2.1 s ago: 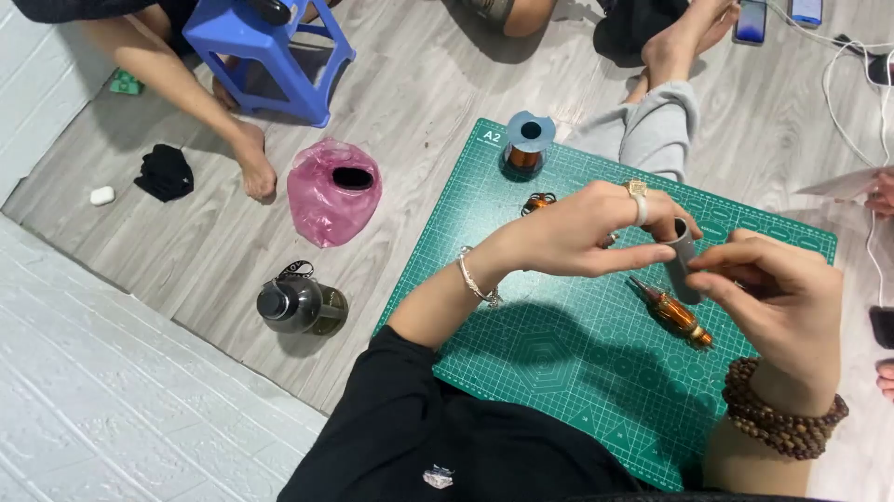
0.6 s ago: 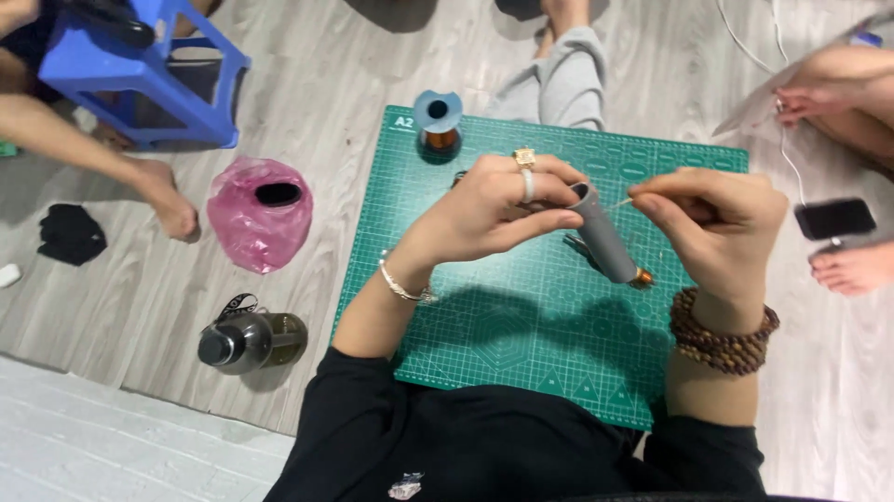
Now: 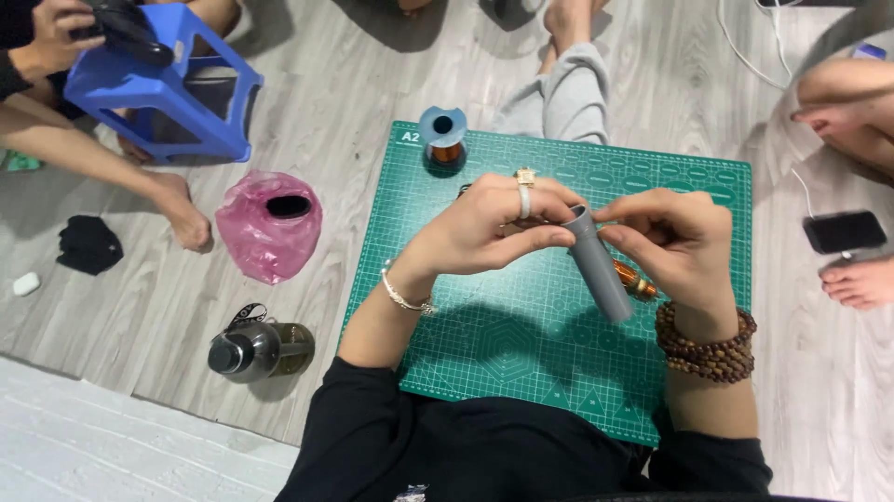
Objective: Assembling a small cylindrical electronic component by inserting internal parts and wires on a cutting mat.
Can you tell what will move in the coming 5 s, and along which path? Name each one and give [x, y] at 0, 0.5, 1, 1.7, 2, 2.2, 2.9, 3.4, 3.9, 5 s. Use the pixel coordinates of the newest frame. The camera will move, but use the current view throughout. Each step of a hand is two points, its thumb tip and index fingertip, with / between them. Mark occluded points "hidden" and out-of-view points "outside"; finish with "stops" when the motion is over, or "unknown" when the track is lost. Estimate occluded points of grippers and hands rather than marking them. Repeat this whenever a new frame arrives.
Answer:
grey plastic tube: [598, 265] [595, 259] [599, 259] [565, 214] [573, 205] [587, 228] [609, 252] [596, 213] [604, 218] [603, 222]
thin copper wire: [588, 227] [597, 231] [620, 223] [654, 231] [670, 235] [614, 216] [608, 224] [596, 214] [581, 202] [575, 214]
left hand: [564, 244]/[564, 236] [570, 245]/[559, 237] [572, 252]/[565, 241] [543, 195]/[537, 187] [556, 185]/[552, 181] [571, 206]/[573, 199] [584, 252]/[580, 235] [581, 221]/[570, 208] [585, 244]/[573, 226] [566, 216]/[571, 200]
right hand: [600, 235]/[607, 217] [616, 230]/[619, 220] [656, 204]/[662, 195] [832, 147]/[833, 148] [686, 233]/[686, 227] [649, 217]/[643, 212] [674, 165]/[665, 169] [582, 223]/[591, 175] [609, 219]/[595, 188] [598, 225]/[598, 194]

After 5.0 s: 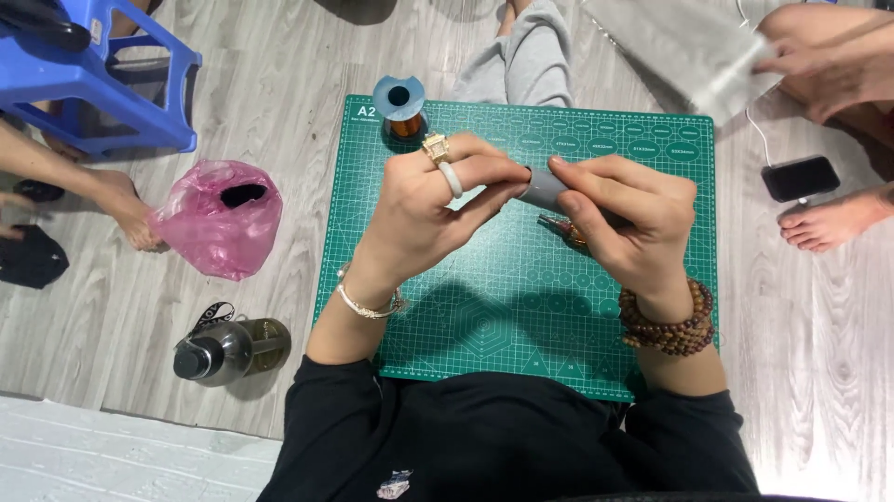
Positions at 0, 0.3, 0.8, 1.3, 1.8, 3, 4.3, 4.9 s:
grey plastic tube: [562, 194] [566, 180] [564, 172] [559, 177] [565, 183] [560, 178] [600, 143] [590, 199]
thin copper wire: [532, 188] [543, 187] [543, 184] [536, 187] hidden [552, 191] [561, 153] [571, 190]
left hand: [522, 191]/[524, 174] [521, 192]/[525, 171] [525, 190]/[520, 175] [516, 192]/[516, 169] [531, 196]/[532, 175] [538, 195]/[531, 185] [548, 172]/[550, 169] [558, 207]/[554, 195]
right hand: [559, 197]/[556, 165] [559, 187]/[562, 155] [556, 181]/[563, 154] [548, 188]/[554, 158] [554, 193]/[561, 163] [549, 193]/[561, 170] [587, 204]/[585, 196] [599, 180]/[603, 176]

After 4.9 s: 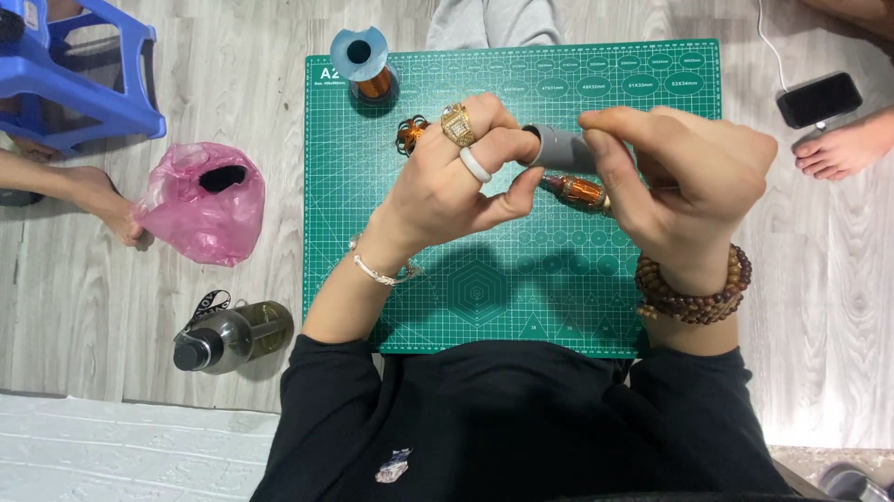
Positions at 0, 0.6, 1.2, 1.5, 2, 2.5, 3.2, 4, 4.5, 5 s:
grey plastic tube: [576, 151] [581, 136] [572, 113] [573, 160] [582, 110] [512, 142] [564, 189] [587, 170] [540, 138] [552, 181]
thin copper wire: [553, 142] [519, 111] [542, 100] [552, 138] [518, 98] [497, 135] [499, 157] [511, 130] [519, 113] [538, 160]
left hand: [540, 164]/[533, 151] [509, 138]/[507, 123] [523, 120]/[518, 109] [534, 162]/[524, 153] [507, 126]/[504, 114] [481, 155]/[478, 144] [486, 180]/[487, 162] [496, 163]/[494, 137] [502, 132]/[500, 122] [516, 181]/[509, 173]
right hand: [584, 128]/[589, 122] [507, 140]/[511, 146] [567, 130]/[564, 122] [588, 114]/[582, 110] [515, 150]/[510, 134] [523, 136]/[521, 139] [511, 147]/[506, 151] [522, 124]/[519, 121] [584, 112]/[579, 112] [620, 94]/[611, 94]

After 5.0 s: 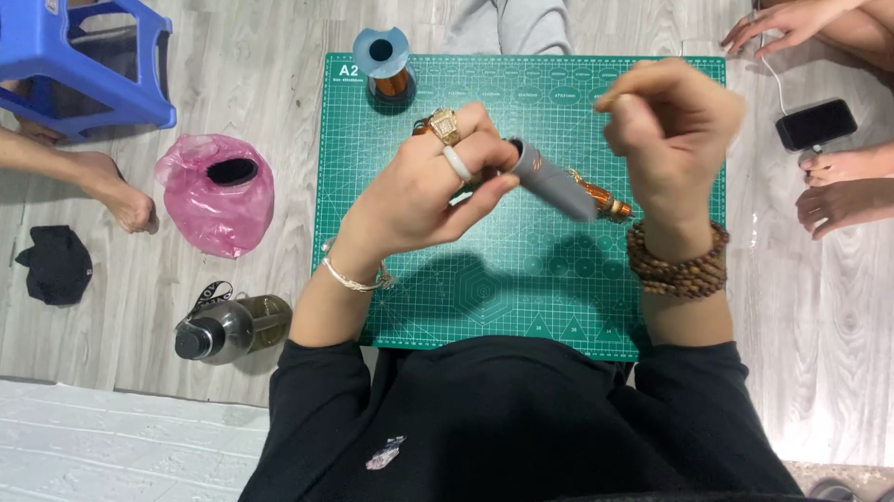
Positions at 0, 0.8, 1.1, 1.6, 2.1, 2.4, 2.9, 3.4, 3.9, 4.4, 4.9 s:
grey plastic tube: [550, 181] [528, 200] [560, 247] [546, 204] [533, 173] [540, 171] [548, 160] [544, 149] [542, 157] [561, 176] [562, 172]
thin copper wire: [538, 162] [526, 162] [517, 194] [524, 192] [517, 166] [521, 161] [530, 150] [524, 141] [529, 150] [543, 168] [549, 163]
left hand: [515, 180]/[509, 171] [484, 180]/[479, 173] [487, 210]/[488, 199] [493, 213]/[481, 196] [476, 176]/[463, 167] [491, 175]/[479, 166] [497, 171]/[502, 157] [505, 160]/[505, 150] [513, 166]/[512, 161] [530, 186]/[529, 175] [530, 183]/[521, 172]
right hand: [618, 103]/[610, 102] [749, 23]/[723, 28] [600, 56]/[588, 61] [664, 21]/[656, 28] [595, 150]/[563, 76] [547, 215]/[521, 133] [522, 185]/[540, 134] [526, 164]/[538, 115] [528, 169]/[531, 118] [527, 191]/[527, 143] [538, 198]/[570, 120]

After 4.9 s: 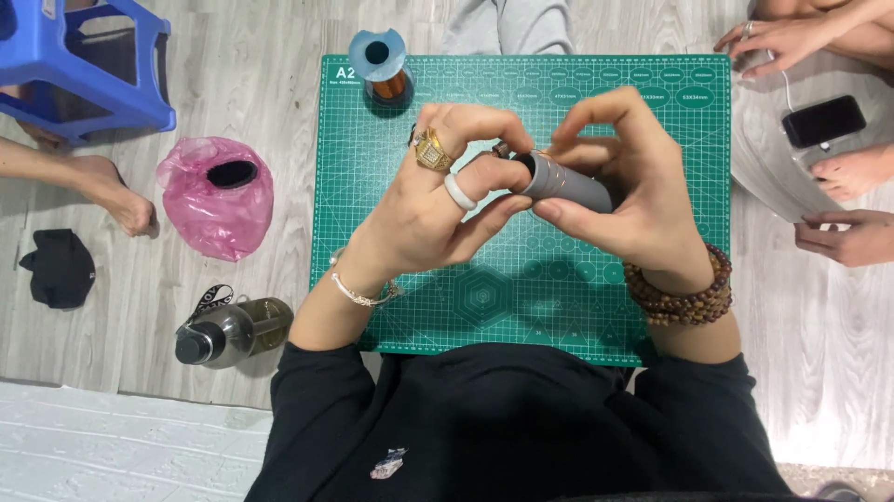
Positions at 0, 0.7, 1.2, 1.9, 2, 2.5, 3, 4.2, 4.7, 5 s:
grey plastic tube: [564, 185] [567, 194] [569, 191] [566, 184] [567, 182] [564, 188] [546, 160] [504, 153] [524, 180] [534, 194]
thin copper wire: [550, 176] [549, 187] [550, 182] [547, 180] [546, 177] [545, 186] [518, 149] [466, 114] [510, 147] [521, 158]
left hand: [531, 197]/[522, 187] [525, 216]/[519, 200] [529, 218]/[520, 202] [526, 212]/[518, 202] [527, 213]/[518, 200] [529, 224]/[516, 212] [500, 183]/[492, 174] [434, 141]/[426, 127] [481, 167]/[477, 160] [495, 175]/[491, 169]
right hand: [539, 210]/[573, 130] [539, 221]/[564, 153] [542, 218]/[566, 160] [545, 212]/[549, 156] [541, 212]/[559, 151] [553, 212]/[569, 141] [541, 189]/[547, 84] [466, 226]/[454, 223] [668, 45]/[651, 55] [605, 58]/[593, 65]

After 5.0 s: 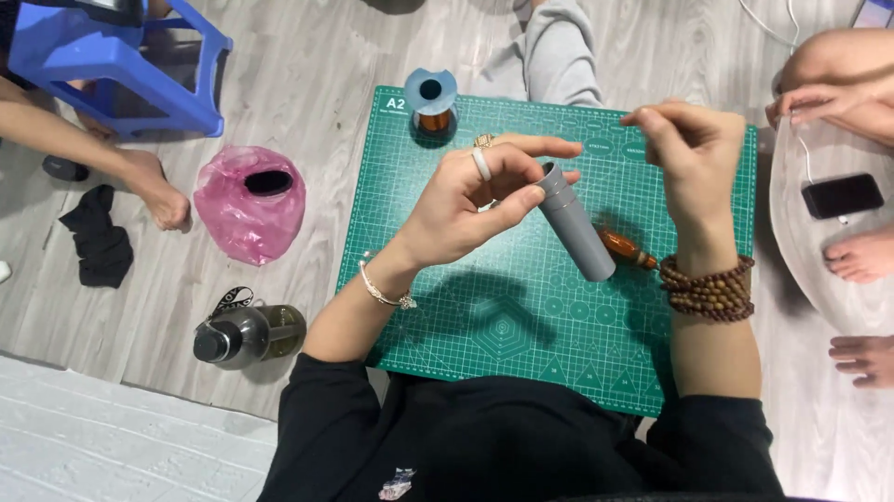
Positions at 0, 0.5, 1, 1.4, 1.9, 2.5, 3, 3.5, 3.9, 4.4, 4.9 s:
grey plastic tube: [574, 223] [575, 177] [562, 180] [578, 190] [577, 200] [588, 204] [578, 195] [592, 218] [595, 219] [605, 240] [596, 263]
thin copper wire: [559, 192] [556, 156] [553, 170] [566, 179] [575, 196] [583, 189] [580, 194] [577, 200] [585, 199] [585, 217] [579, 227]
left hand: [541, 203]/[538, 197] [544, 179]/[544, 165] [540, 189]/[539, 178] [551, 201]/[553, 193] [564, 219]/[561, 209] [572, 218]/[574, 203] [571, 218]/[573, 207] [562, 225]/[562, 215] [569, 230]/[565, 220] [570, 241]/[570, 231] [564, 248]/[567, 240]
right hand: [641, 115]/[629, 119] [628, 175]/[651, 131] [549, 195]/[572, 158] [548, 212]/[569, 153] [569, 221]/[568, 181] [579, 199]/[580, 176] [570, 208]/[572, 180] [583, 204]/[592, 178] [577, 216]/[586, 180] [597, 211]/[589, 189] [588, 228]/[596, 214]

